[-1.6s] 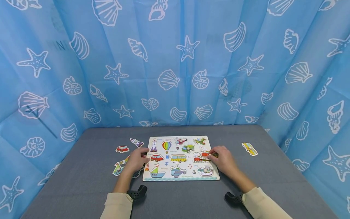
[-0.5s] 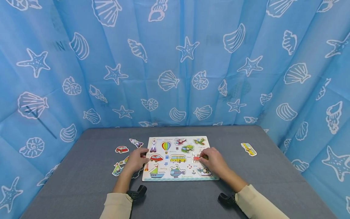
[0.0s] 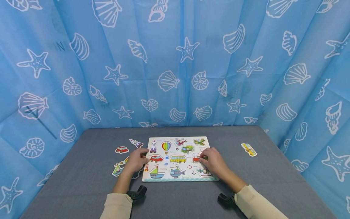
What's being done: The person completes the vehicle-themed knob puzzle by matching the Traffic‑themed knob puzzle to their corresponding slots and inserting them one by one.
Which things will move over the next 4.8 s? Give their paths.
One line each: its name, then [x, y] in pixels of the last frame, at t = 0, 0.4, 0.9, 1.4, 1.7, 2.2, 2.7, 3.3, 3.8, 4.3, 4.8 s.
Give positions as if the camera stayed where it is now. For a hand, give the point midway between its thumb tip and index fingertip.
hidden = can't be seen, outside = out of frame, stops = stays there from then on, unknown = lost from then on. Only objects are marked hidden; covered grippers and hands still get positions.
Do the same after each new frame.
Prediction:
yellow bus puzzle piece: [249, 150] [249, 150] [249, 150] [249, 150] [248, 149] [247, 148] [248, 149] [243, 146] [233, 143] [221, 140] [210, 138]
right hand: [203, 160] [203, 159] [210, 153] [229, 148] [239, 145] [249, 147] [252, 149] [247, 146] [238, 143] [225, 139] [215, 138]

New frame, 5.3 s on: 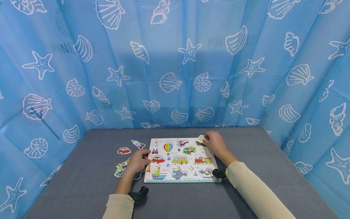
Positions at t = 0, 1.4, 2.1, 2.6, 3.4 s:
yellow bus puzzle piece: [204, 140] [182, 155] [180, 158] stops
right hand: [207, 140] [185, 155] [181, 160] [181, 160] [192, 154]

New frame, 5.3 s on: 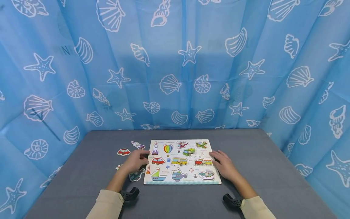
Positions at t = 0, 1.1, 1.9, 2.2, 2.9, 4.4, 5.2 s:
rocket puzzle piece: [138, 145] [138, 145] [138, 146] [138, 145] [151, 143] [153, 148] [155, 149]
left hand: [153, 157] [140, 144] [140, 145] [141, 144] [154, 143] [160, 149] [151, 145]

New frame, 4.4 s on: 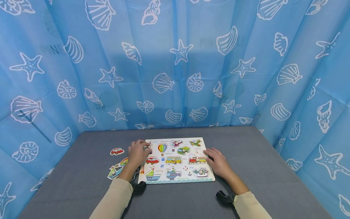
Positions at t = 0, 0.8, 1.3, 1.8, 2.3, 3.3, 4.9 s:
red car puzzle piece: [117, 151] [117, 151] [117, 151] [118, 151] [118, 152] [124, 152] [152, 160]
left hand: [155, 148] [145, 145] [133, 145] [126, 150] [121, 151] [127, 151] [157, 159]

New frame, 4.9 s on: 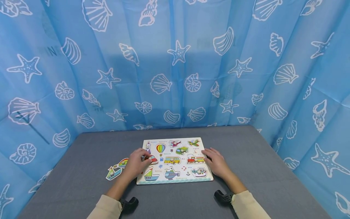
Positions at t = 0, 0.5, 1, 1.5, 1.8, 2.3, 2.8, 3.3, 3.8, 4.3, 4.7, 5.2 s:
rainbow hot-air balloon puzzle piece: [124, 163] [124, 163] [124, 163] [124, 163] [124, 163] [124, 163] [125, 163] [125, 163] [125, 160] [129, 155] [134, 150] [140, 146]
left hand: [155, 159] [155, 160] [155, 160] [151, 157] [144, 154] [130, 156] [129, 162] [128, 163] [128, 161] [132, 156] [136, 150] [142, 147]

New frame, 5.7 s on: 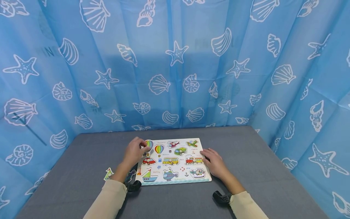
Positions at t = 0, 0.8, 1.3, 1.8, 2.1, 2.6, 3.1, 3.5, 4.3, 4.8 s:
rainbow hot-air balloon puzzle piece: [148, 146] [158, 146] [159, 147] stops
left hand: [151, 148] [161, 147] [163, 149] [164, 151] [162, 150] [152, 155] [141, 162] [136, 170] [133, 175] [136, 171]

